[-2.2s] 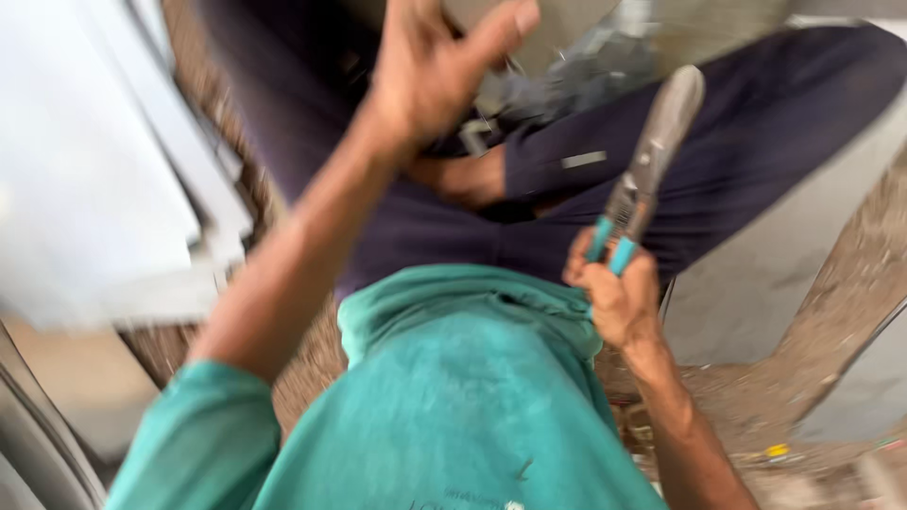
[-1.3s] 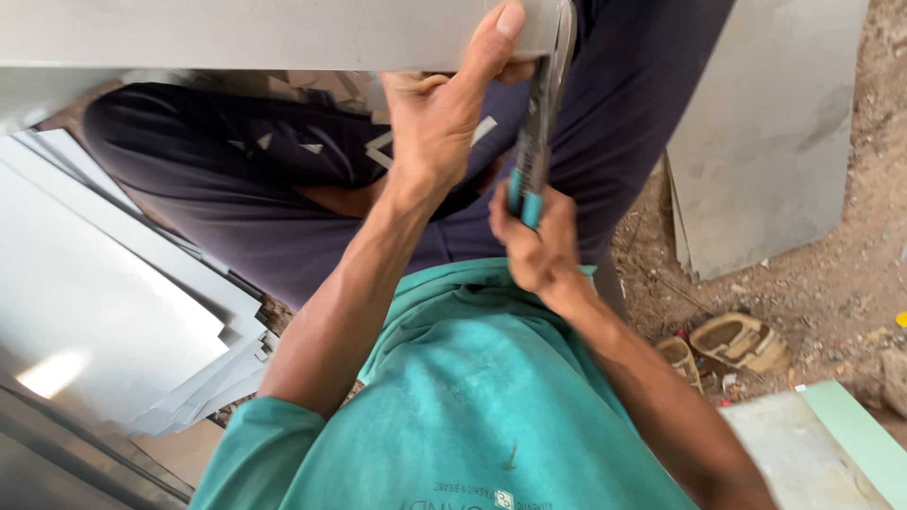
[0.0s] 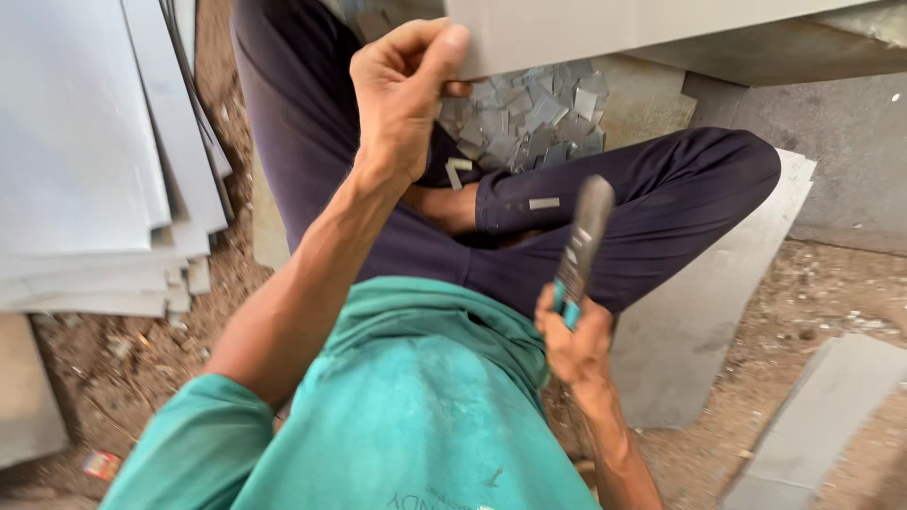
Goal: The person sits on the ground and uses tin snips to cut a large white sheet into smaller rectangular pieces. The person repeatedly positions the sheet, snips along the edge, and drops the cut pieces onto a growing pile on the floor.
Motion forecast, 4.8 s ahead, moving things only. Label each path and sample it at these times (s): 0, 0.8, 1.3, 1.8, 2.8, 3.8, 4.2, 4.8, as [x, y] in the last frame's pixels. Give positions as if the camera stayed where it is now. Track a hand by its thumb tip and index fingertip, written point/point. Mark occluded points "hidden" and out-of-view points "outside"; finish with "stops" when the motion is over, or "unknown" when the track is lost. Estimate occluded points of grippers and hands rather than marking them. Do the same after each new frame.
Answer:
tin snips with teal handles: [580, 258] [553, 217] [553, 175] [545, 162] [501, 181] [529, 130] [506, 157] [477, 171]
gray metal sheet: [609, 21] [541, 18] stops
left hand: [452, 38]/[463, 38] [445, 141]/[447, 91] [461, 105]/[440, 92] [441, 95]/[428, 82] [585, 281]/[564, 281] [551, 207]/[554, 195] [407, 93]/[396, 88] [401, 125]/[387, 119]
right hand: [551, 314]/[540, 305] [545, 274]/[528, 264] [536, 209]/[527, 217] [531, 203]/[515, 225] [494, 235]/[497, 230] [512, 217]/[528, 219] [511, 200]/[527, 204] [497, 216]/[512, 220]

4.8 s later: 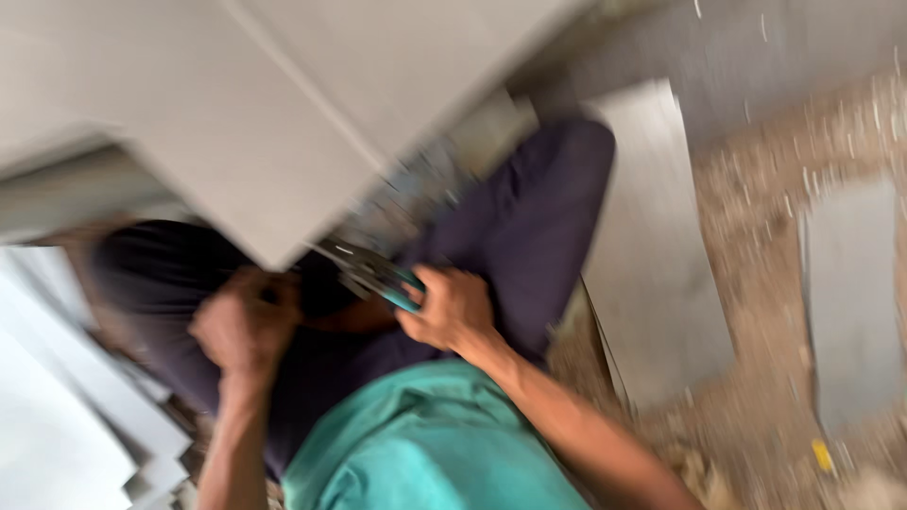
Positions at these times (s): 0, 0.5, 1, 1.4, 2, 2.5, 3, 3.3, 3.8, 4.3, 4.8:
tin snips with teal handles: [374, 273] [400, 251] [392, 243] [400, 234] [414, 223] [460, 314] [414, 304] [409, 293] [395, 296] [424, 304] [424, 294]
gray metal sheet: [298, 85] [298, 85] [298, 85] [298, 85] [298, 85] [351, 183] [332, 186] [342, 192] [380, 186] [257, 278] [261, 281]
left hand: [294, 270]/[282, 270] [304, 248]/[284, 263] [434, 361]/[437, 350] [520, 364]/[520, 356] [451, 368]/[453, 364] [301, 290]/[309, 265] [291, 267]/[284, 240] [298, 268]/[292, 243] [282, 224]/[300, 246] [347, 253]/[363, 240] [345, 258]/[360, 245]
right hand: [408, 301]/[424, 298] [413, 285]/[425, 276] [403, 288]/[424, 279] [410, 288]/[422, 267] [423, 294]/[430, 282] [472, 380]/[459, 369] [426, 378]/[410, 352] [424, 368]/[411, 343] [419, 361]/[416, 354] [421, 400]/[402, 343] [417, 368]/[415, 359]

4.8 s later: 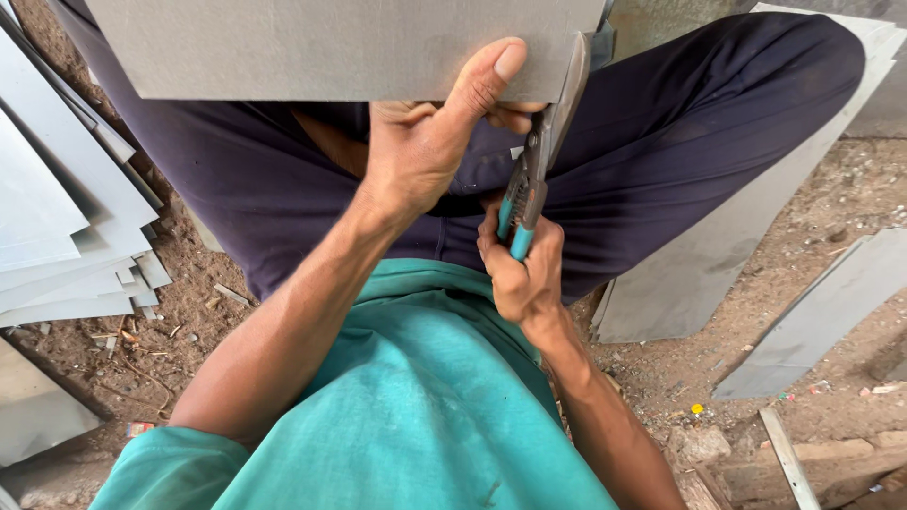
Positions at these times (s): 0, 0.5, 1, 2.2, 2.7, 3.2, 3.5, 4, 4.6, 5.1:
tin snips with teal handles: [540, 153] [605, 188] [554, 162] [424, 78] [550, 148] [508, 172] [477, 152] [527, 271] [470, 230] [470, 230]
gray metal sheet: [347, 45] outside [400, 23] outside outside outside outside outside [829, 240] [844, 284]
left hand: [498, 60]/[511, 44] [559, 53]/[534, 31] [581, 61]/[577, 48] [269, 48]/outside [409, 75]/[393, 51] unknown
right hand: [499, 246]/[493, 232] [555, 264]/[548, 256] [506, 261]/[493, 226] [478, 194]/[450, 148] [573, 253]/[553, 216] [520, 275]/[500, 233] [485, 260]/[466, 218] [550, 317]/[561, 297] [863, 354]/[841, 317] [774, 294]/[773, 288]

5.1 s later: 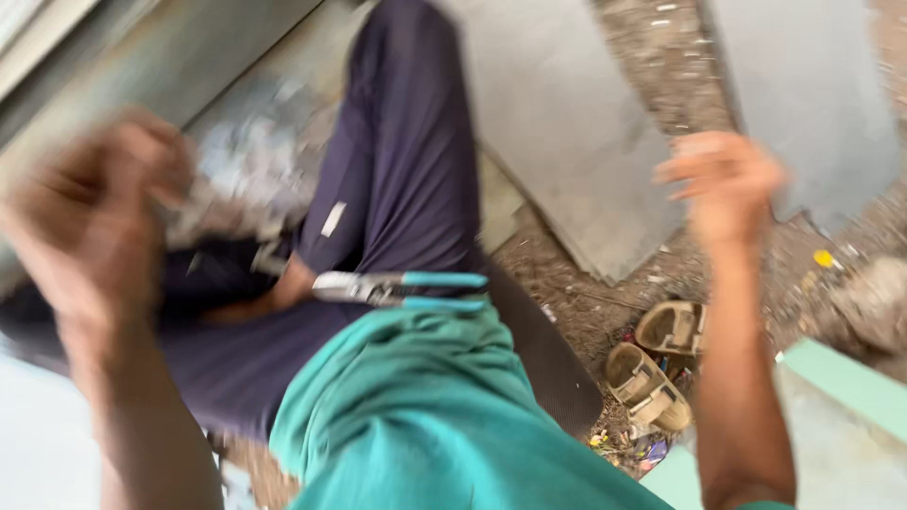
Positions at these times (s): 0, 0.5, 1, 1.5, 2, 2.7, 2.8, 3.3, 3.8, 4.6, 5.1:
tin snips with teal handles: [397, 290] [419, 249] [435, 254] [258, 219] [238, 186] [420, 201] [388, 206] [338, 198] [382, 197] [390, 190] [365, 233]
gray metal sheet with creased edge: outside outside outside outside outside [149, 144] [140, 150] [116, 190] [210, 160] [155, 200] [113, 230]
right hand: [702, 163]/[703, 157] [445, 291]/[464, 253] [461, 299]/[465, 270] [315, 250]/[299, 234] [276, 183]/[293, 173] [461, 255]/[456, 249] [432, 268]/[421, 248] [385, 239]/[378, 232] [415, 245]/[407, 237] [396, 276]/[390, 271] [414, 292]/[392, 263]

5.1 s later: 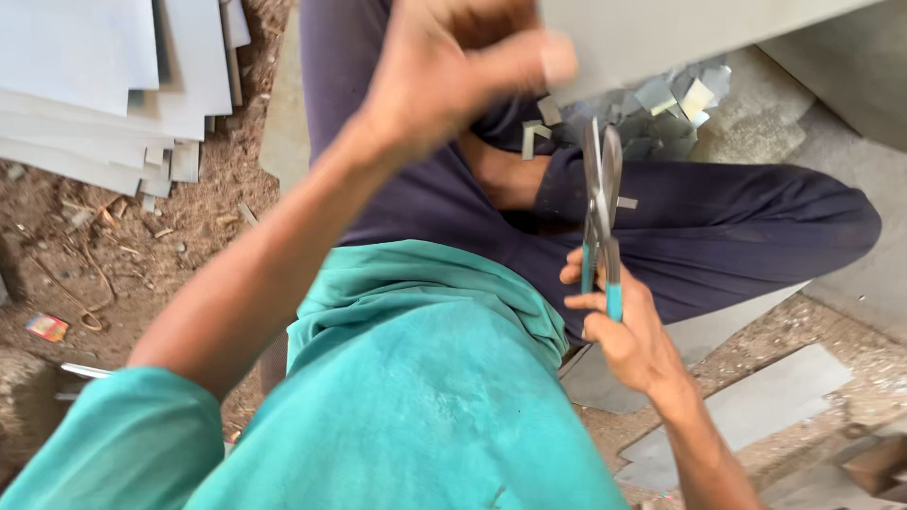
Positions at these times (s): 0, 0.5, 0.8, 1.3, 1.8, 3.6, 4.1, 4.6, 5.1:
tin snips with teal handles: [601, 224] [582, 134] [592, 138] [652, 210] [620, 148] [543, 159] [531, 85] [543, 139] [572, 138]
gray metal sheet with creased edge: [666, 31] outside outside outside outside outside outside outside outside
left hand: [567, 46]/[550, 11] [538, 61]/outside [548, 61]/outside outside [731, 50]/[709, 58] outside outside outside [601, 15]/[608, 33]
right hand: [592, 318]/[570, 255] [586, 256]/[555, 181] [585, 220]/[583, 219] [593, 280]/[581, 273] [537, 225]/[550, 158] [505, 256]/[493, 216] [499, 194]/[488, 167] [525, 225]/[512, 196] [508, 222]/[512, 154]

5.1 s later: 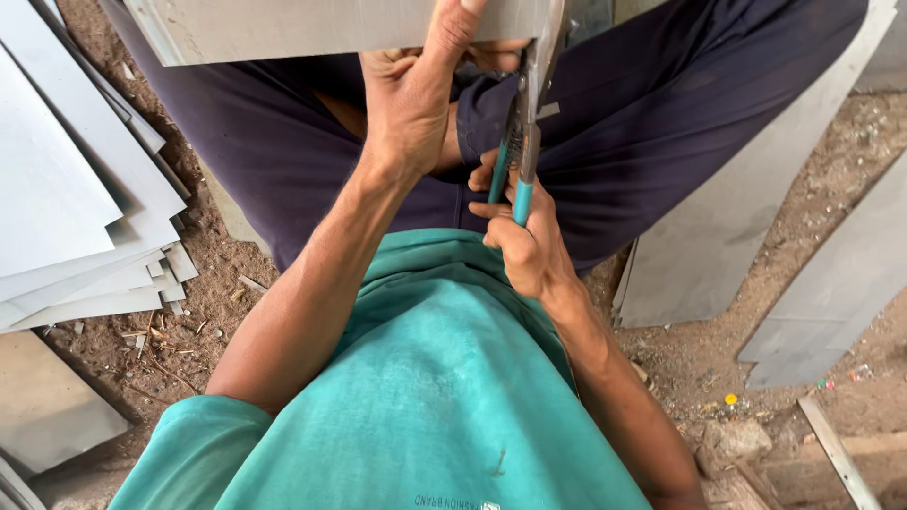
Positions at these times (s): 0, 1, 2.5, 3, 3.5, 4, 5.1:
tin snips with teal handles: [526, 120] [588, 143] [525, 151] [403, 54] [553, 100] [523, 145] [530, 159]
gray metal sheet with creased edge: [333, 25] [329, 2] outside outside outside outside outside
left hand: [468, 14]/[494, 18] [461, 48]/[453, 30] outside [269, 31]/outside [393, 26]/[386, 14] outside outside
right hand: [495, 228]/[479, 160] [553, 238]/[544, 231] [543, 238]/[512, 199] [462, 163]/[442, 126] [581, 201]/[561, 170] [541, 243]/[522, 209] [540, 244]/[532, 240]

